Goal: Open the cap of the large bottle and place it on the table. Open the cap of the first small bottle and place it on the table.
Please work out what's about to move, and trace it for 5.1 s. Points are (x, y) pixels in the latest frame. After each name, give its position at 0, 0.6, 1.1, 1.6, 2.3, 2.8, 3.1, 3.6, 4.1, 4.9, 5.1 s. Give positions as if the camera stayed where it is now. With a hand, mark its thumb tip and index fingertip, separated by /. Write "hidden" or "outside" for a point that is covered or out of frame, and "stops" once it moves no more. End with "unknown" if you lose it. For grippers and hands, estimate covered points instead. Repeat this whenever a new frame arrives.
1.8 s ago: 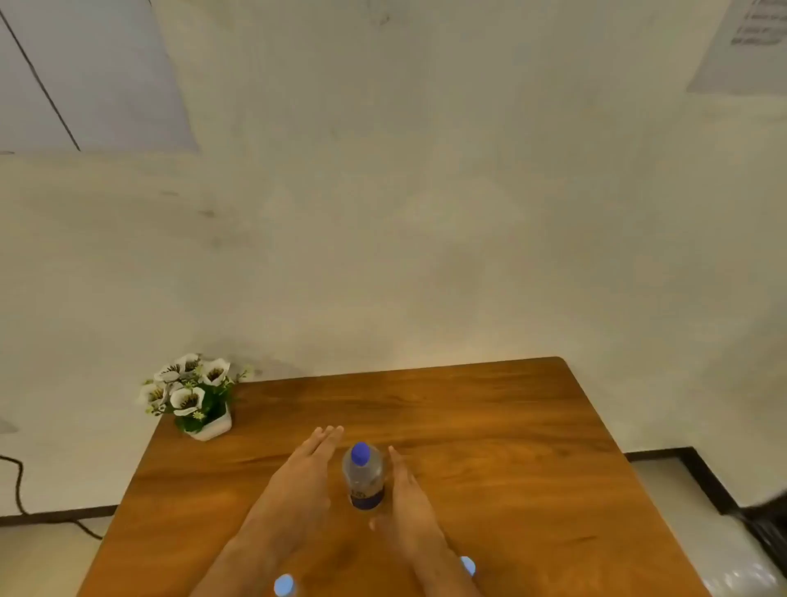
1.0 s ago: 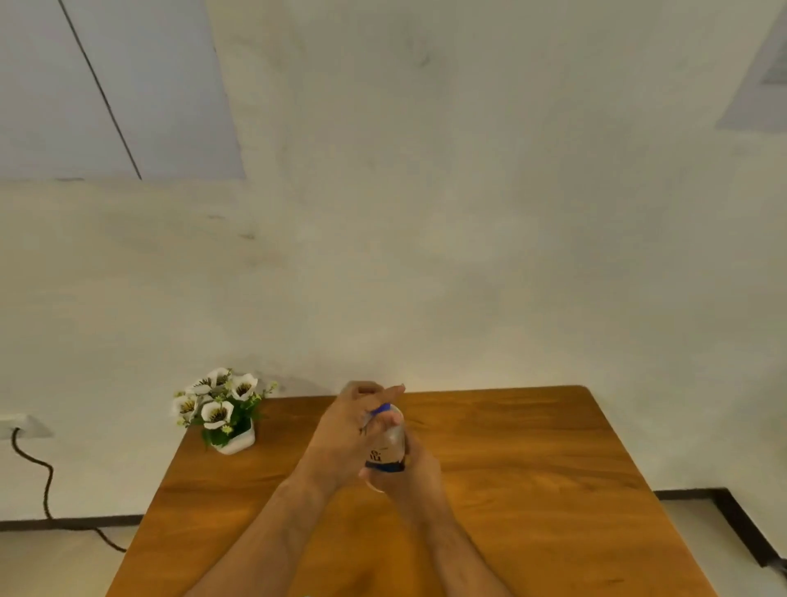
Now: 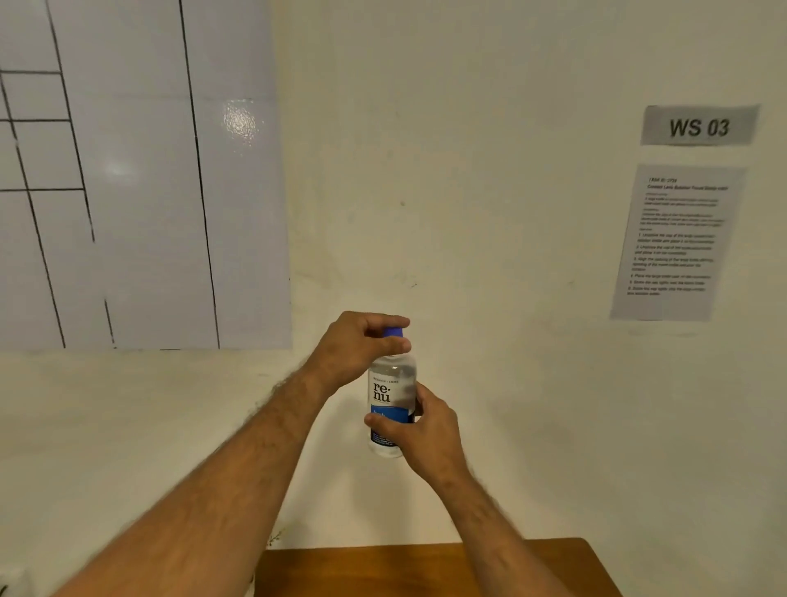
large clear bottle with blue label: (391, 400) (390, 409) (399, 412) (397, 474) outside outside outside outside stops
dark blue cap: (392, 332) (393, 342) (373, 331) (343, 423) outside outside outside outside stops
small clear bottle: hidden hidden hidden hidden outside outside outside outside outside (345, 538) (356, 497)
light blue cap: outside outside outside outside outside outside outside outside outside (348, 506) (363, 463)
left hand: (407, 339)/(409, 320) (410, 346)/(414, 333) (386, 339)/(378, 324) (350, 432)/(344, 412) outside outside outside outside outside (347, 492)/(355, 480) (360, 449)/(369, 439)
right hand: (368, 414)/(392, 382) (367, 424)/(393, 391) (375, 429)/(400, 396) (374, 500)/(405, 455) outside outside outside outside outside (341, 568)/(335, 536) (350, 514)/(344, 496)

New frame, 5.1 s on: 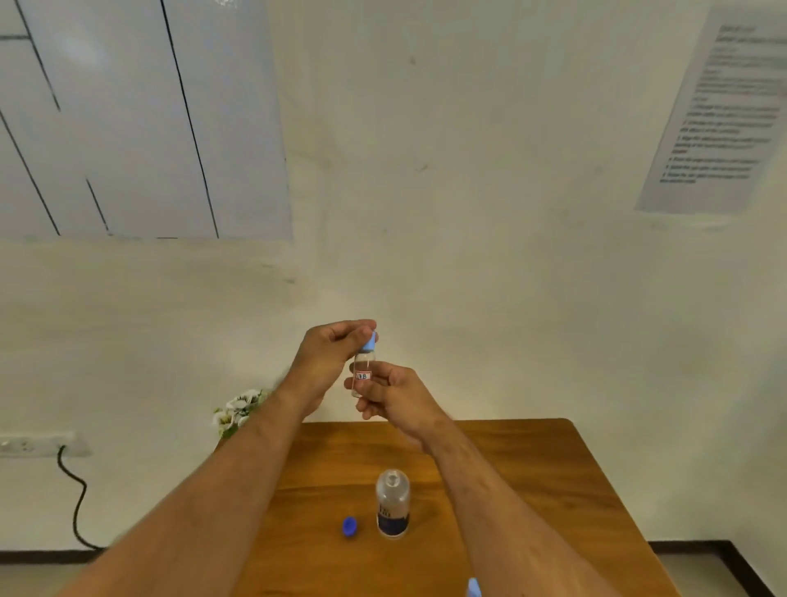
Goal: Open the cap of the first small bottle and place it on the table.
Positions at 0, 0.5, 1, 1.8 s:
small clear bottle: (363, 372) (377, 343) (378, 343) (379, 350)
light blue cap: (369, 341) (377, 312) (379, 309) (367, 301)
left hand: (366, 329)/(375, 320) (375, 309)/(394, 303) (390, 313)/(394, 291) (374, 311)/(368, 291)
right hand: (357, 385)/(351, 372) (367, 360)/(359, 353) (371, 362)/(367, 353) (372, 371)/(373, 357)

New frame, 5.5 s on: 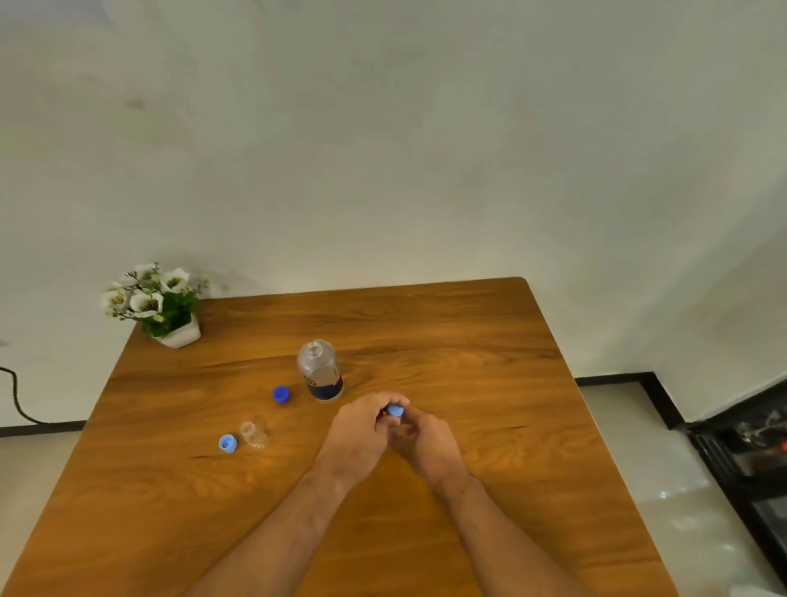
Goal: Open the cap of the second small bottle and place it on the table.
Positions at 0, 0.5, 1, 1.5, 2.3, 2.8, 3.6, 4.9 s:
small clear bottle: hidden (343, 269) (297, 185) (294, 168) (300, 173) (323, 177) (356, 285) (394, 435)
light blue cap: (395, 410) (345, 239) (307, 139) (301, 118) (305, 115) (280, 80) (304, 268) (362, 436)
left hand: (392, 414)/(411, 398) (337, 240)/(362, 217) (300, 130)/(332, 117) (332, 124)/(300, 109) (335, 111)/(321, 109) (298, 86)/(296, 60) (312, 271)/(317, 245) (373, 443)/(368, 418)
right hand: (386, 435)/(383, 415) (339, 294)/(338, 265) (297, 215)/(295, 197) (307, 200)/(303, 186) (307, 205)/(308, 188) (316, 207)/(318, 184) (351, 306)/(360, 279) (390, 449)/(398, 419)

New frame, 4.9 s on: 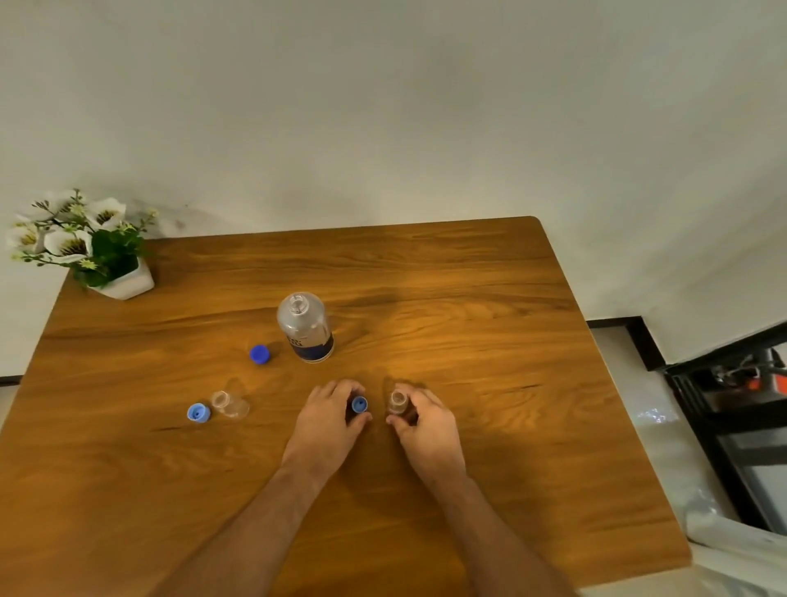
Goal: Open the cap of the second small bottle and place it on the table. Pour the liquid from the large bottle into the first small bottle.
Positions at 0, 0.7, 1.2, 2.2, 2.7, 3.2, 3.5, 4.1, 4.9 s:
large clear bottle with blue label: (306, 327) (306, 327) (306, 327) (294, 295) (304, 224) (320, 239) (318, 244) (316, 247) (333, 262)
small clear bottle: (230, 405) (230, 405) (230, 405) (189, 293) (101, 186) (136, 212) (141, 225) (146, 240) (179, 264)
left hand: (372, 411)/(365, 382) (351, 382)/(331, 328) (244, 418)/(186, 362) (216, 297)/(218, 289) (182, 167)/(193, 180) (213, 207)/(215, 209) (211, 222)/(218, 233) (209, 240)/(213, 252) (224, 270)/(244, 275)
right hand: (392, 416)/(399, 382) (410, 350)/(400, 338) (289, 358)/(338, 290) (256, 323)/(286, 257) (242, 260)/(267, 128) (251, 286)/(274, 144) (249, 288)/(269, 160) (244, 296)/(271, 179) (271, 307)/(286, 195)

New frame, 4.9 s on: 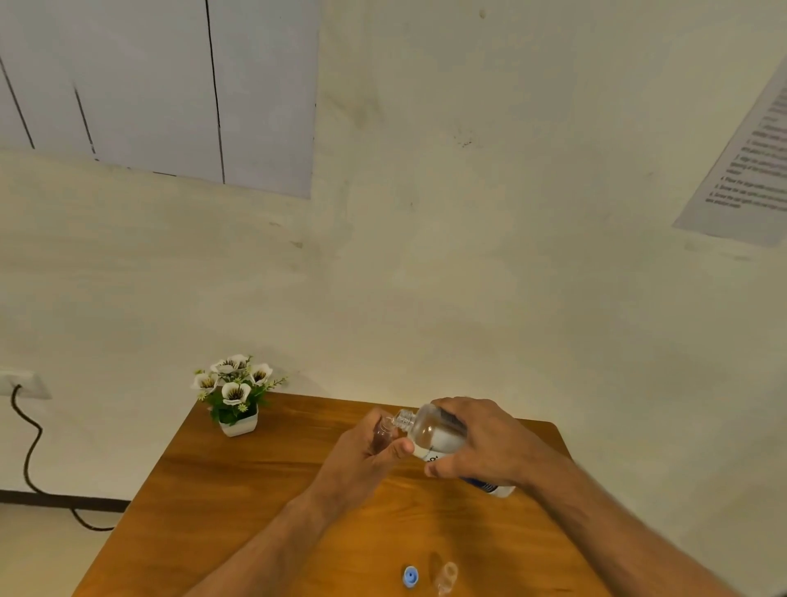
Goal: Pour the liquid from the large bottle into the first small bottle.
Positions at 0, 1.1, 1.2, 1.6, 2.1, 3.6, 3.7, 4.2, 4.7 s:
large clear bottle with blue label: (451, 444) (454, 452) (454, 452) (453, 454) (453, 459) (369, 525) (369, 527) (361, 531) (362, 533)
small clear bottle: (384, 433) (386, 441) (386, 441) (387, 443) (387, 448) (291, 548) stops
left hand: (419, 442)/(396, 443) (420, 450)/(399, 449) (420, 451)/(399, 450) (420, 453)/(400, 451) (421, 461)/(403, 455) (306, 555)/(300, 528) (304, 560)/(299, 534) (302, 559)/(299, 530) (302, 584)/(287, 507)
right hand: (422, 466)/(426, 401) (427, 477)/(426, 420) (429, 479)/(426, 422) (428, 480)/(426, 420) (426, 486)/(425, 434) (341, 539)/(380, 493) (339, 542)/(379, 495) (333, 547)/(368, 501) (334, 548)/(368, 502)

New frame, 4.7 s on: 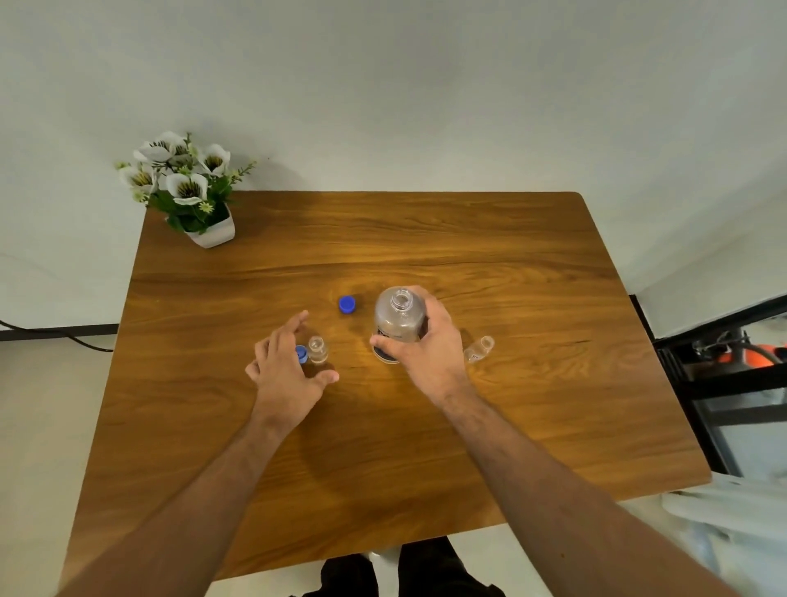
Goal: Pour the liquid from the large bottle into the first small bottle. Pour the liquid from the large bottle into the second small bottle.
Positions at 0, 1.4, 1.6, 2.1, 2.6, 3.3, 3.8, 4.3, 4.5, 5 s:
large clear bottle with blue label: (398, 324) (563, 283) (566, 279) (567, 231) (559, 222) (542, 216) (531, 225) (537, 230) (539, 233) (542, 240)
small clear bottle: (478, 350) (483, 344) (494, 318) (503, 205) (479, 197) (450, 206) (443, 217) (441, 230) (440, 234) (444, 243)
left hand: (339, 373)/(303, 309) (499, 350)/(487, 326) (518, 325)/(506, 313) (554, 211)/(520, 197) (546, 202)/(492, 201) (527, 210)/(464, 204) (516, 225)/(460, 215) (513, 238)/(458, 228) (510, 243)/(457, 232) (513, 252)/(457, 241)
right hand: (369, 341)/(400, 293) (539, 296)/(566, 250) (544, 292)/(570, 240) (534, 251)/(558, 165) (515, 253)/(519, 155) (498, 249)/(491, 162) (494, 258)/(487, 158) (497, 266)/(482, 171) (500, 270)/(482, 171) (504, 280)/(481, 201)

